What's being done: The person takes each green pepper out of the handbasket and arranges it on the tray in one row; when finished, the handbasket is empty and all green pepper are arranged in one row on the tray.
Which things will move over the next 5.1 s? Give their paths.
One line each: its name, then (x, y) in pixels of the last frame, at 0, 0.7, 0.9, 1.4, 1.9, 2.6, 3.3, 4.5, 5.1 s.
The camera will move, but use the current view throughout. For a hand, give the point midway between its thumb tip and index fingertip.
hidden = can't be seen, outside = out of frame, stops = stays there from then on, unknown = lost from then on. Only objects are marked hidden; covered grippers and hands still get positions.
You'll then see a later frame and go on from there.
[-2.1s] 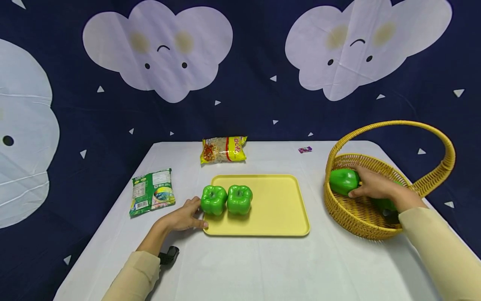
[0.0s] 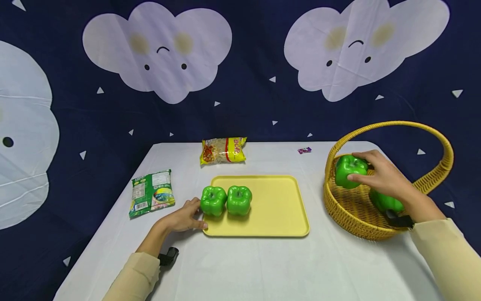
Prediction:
green bell pepper: (351, 171) (338, 179) (327, 183) (303, 194) (283, 197) (269, 198) stops
right hand: (352, 166) (340, 177) (329, 181) (303, 192) (281, 195) (267, 196) (262, 195) (305, 175) (346, 164)

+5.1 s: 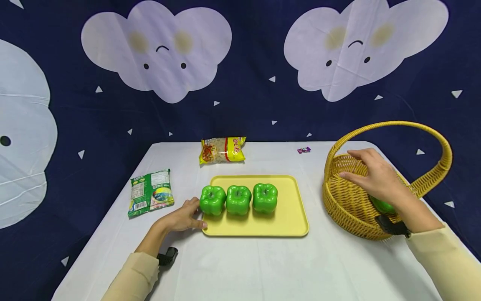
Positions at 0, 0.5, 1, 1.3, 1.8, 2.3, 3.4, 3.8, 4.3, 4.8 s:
green bell pepper: (384, 202) (384, 202) (384, 202) (384, 202) (385, 199) (381, 197) (355, 189) (353, 189) (354, 187) (355, 178)
right hand: (346, 164) (359, 163) (368, 170) (372, 175) (373, 179) (370, 180) (348, 184) (344, 185) (347, 183) (351, 173)

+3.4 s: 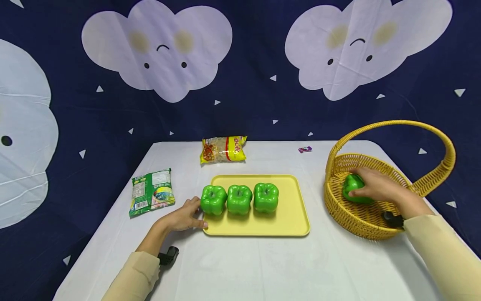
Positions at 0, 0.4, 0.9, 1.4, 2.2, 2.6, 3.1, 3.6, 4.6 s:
green bell pepper: (357, 189) (354, 189) (355, 187) (357, 178) (348, 179) (333, 188) (311, 194) (299, 198) (292, 198)
right hand: (350, 183) (346, 185) (348, 182) (353, 173) (346, 176) (330, 185) (311, 191) (298, 194) (293, 194)

